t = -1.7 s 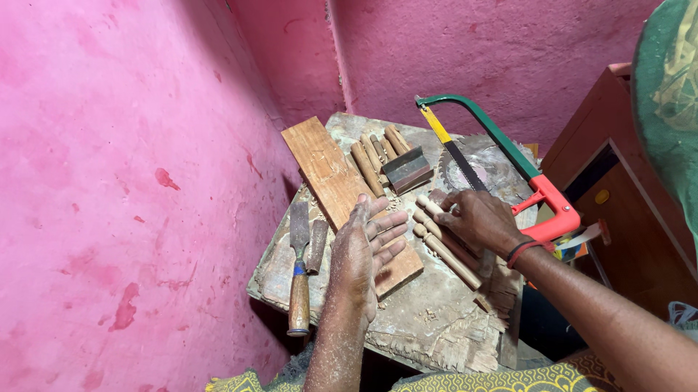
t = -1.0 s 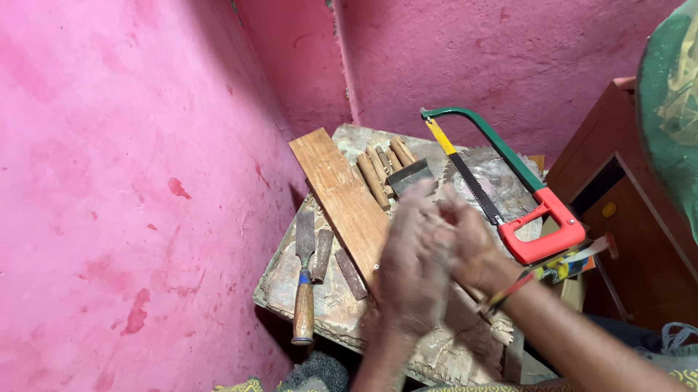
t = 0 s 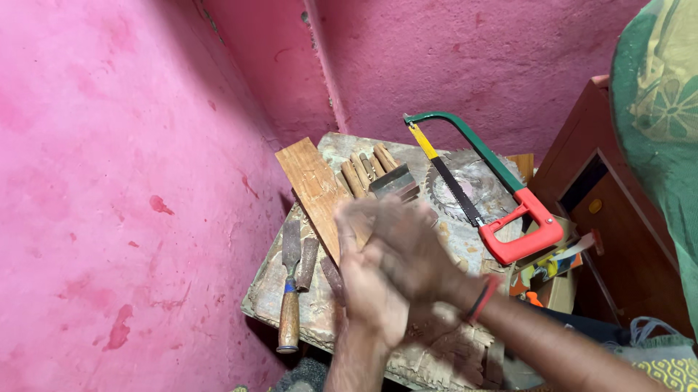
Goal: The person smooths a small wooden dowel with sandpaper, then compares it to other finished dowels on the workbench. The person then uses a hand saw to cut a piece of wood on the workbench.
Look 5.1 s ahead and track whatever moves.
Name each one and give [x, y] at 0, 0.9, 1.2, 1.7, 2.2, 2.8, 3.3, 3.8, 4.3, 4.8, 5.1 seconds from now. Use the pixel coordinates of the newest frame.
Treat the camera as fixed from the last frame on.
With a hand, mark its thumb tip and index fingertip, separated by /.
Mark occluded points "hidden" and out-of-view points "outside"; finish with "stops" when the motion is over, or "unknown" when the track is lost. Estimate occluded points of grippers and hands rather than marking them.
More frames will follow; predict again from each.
pale carved wooden dowel: hidden [419, 228] [421, 220] [376, 239] [357, 237] [346, 220] [295, 204] [261, 213] [366, 237] [374, 235] [374, 234]
tan round-headed wooden dowel: [432, 259] [432, 259] [432, 259] [432, 259] [432, 259] [430, 257] [434, 232] [490, 142] [391, 240] [389, 235] [387, 234]
left hand: [367, 225]/[401, 209] [314, 221]/[334, 218] [339, 224]/[351, 224] [369, 259]/[362, 248] [361, 249]/[353, 237] [351, 230]/[345, 228] [279, 199]/[302, 190] [247, 204]/[273, 195] [360, 232]/[379, 232] [370, 233]/[386, 232] [388, 247]/[384, 228]
right hand: [369, 246]/[343, 206] [417, 236]/[427, 227] [418, 218]/[422, 222] [401, 217]/[400, 221] [417, 231]/[425, 234] [424, 248]/[429, 243] [424, 228]/[435, 229] [498, 126]/[475, 125] [400, 222]/[397, 231] [395, 220]/[395, 231] [393, 221]/[389, 229]

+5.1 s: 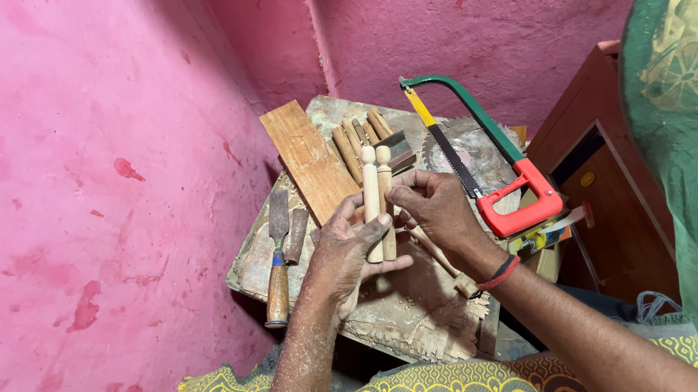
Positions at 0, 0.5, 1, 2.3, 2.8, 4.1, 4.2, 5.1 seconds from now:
right hand: [392, 190]/[388, 199] [393, 189]/[390, 195] [391, 189]/[387, 194] [392, 180]/[383, 185] stops

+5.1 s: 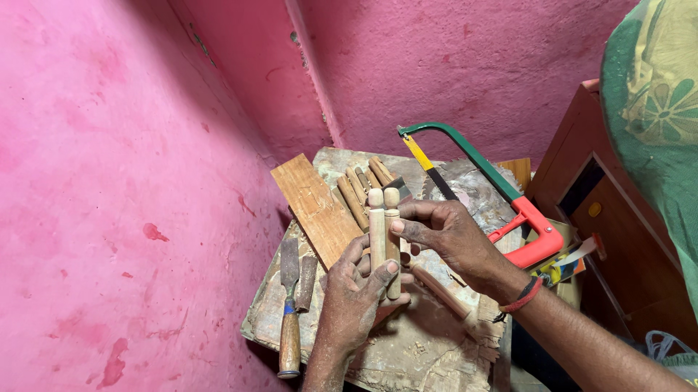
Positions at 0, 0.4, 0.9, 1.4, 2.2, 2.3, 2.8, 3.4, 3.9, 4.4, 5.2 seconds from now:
right hand: [395, 226]/[384, 229] [396, 226]/[385, 228] [396, 226]/[383, 225] [396, 226]/[386, 227] [397, 225]/[386, 225] [397, 225]/[386, 226] [399, 223]/[388, 224] [399, 223]/[387, 219] [401, 220]/[391, 218] [401, 221]/[393, 220] [402, 214]/[392, 175]

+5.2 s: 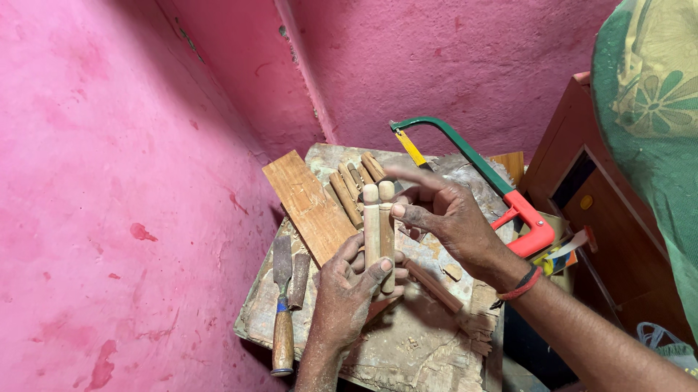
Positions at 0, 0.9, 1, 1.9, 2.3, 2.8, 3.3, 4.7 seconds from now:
pale carved wooden dowel: [372, 236] [341, 227] [343, 228] [357, 233] stops
tan round-headed wooden dowel: [387, 236] [357, 223] [359, 225] [372, 229] stops
tan grooved wooden dowel: [432, 284] [431, 283] [433, 282] [391, 229] stops
left hand: [389, 260]/[379, 230] [363, 245]/[355, 221] [364, 245]/[356, 221] [378, 250]/[368, 226] [380, 252]/[371, 227] stops
right hand: [396, 210]/[385, 171] [423, 286]/[432, 272] [427, 282]/[433, 270] [396, 226]/[391, 227] [395, 228]/[391, 227] stops

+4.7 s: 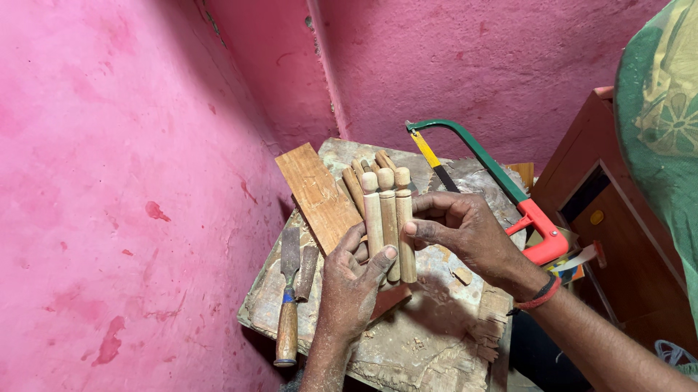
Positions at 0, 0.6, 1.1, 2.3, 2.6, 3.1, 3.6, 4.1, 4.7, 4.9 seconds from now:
pale carved wooden dowel: [374, 226] [375, 227] [375, 225] [377, 234] [381, 234] [378, 241] [393, 244] [407, 224] [403, 236] [399, 232]
tan round-headed wooden dowel: [389, 225] [390, 226] [391, 224] [389, 230] [392, 229] [400, 239] [407, 249] [422, 223] stops
tan grooved wooden dowel: [406, 225] [406, 226] [408, 224] [399, 232] [397, 226] [389, 243] [377, 237] [373, 242] [378, 234] [376, 235]
left hand: [395, 249]/[384, 220] [395, 249]/[384, 219] [396, 249]/[384, 217] [379, 234]/[395, 227] [415, 260]/[392, 231] [409, 270]/[373, 249] [391, 261]/[398, 240] [379, 238]/[396, 242] [390, 255]/[392, 239] [390, 255]/[391, 236]
right hand: [413, 228]/[402, 219] [414, 228]/[403, 218] [415, 226]/[404, 216] [403, 229]/[395, 219] [398, 232]/[397, 228] [391, 239]/[392, 244] [397, 227]/[386, 224] [411, 219]/[400, 225] [401, 230]/[396, 229] [401, 227]/[396, 226]

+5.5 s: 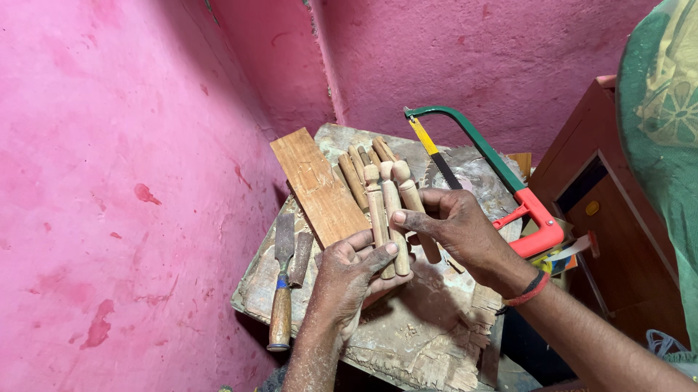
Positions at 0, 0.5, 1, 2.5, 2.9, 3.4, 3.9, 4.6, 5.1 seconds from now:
right hand: [398, 216]/[391, 210] [397, 218]/[392, 225] [396, 218]/[392, 226] [390, 219]/[392, 233] [389, 220]/[393, 235] [388, 220]/[394, 236] [388, 220]/[395, 237] [413, 200]/[392, 193] [411, 202]/[389, 192]

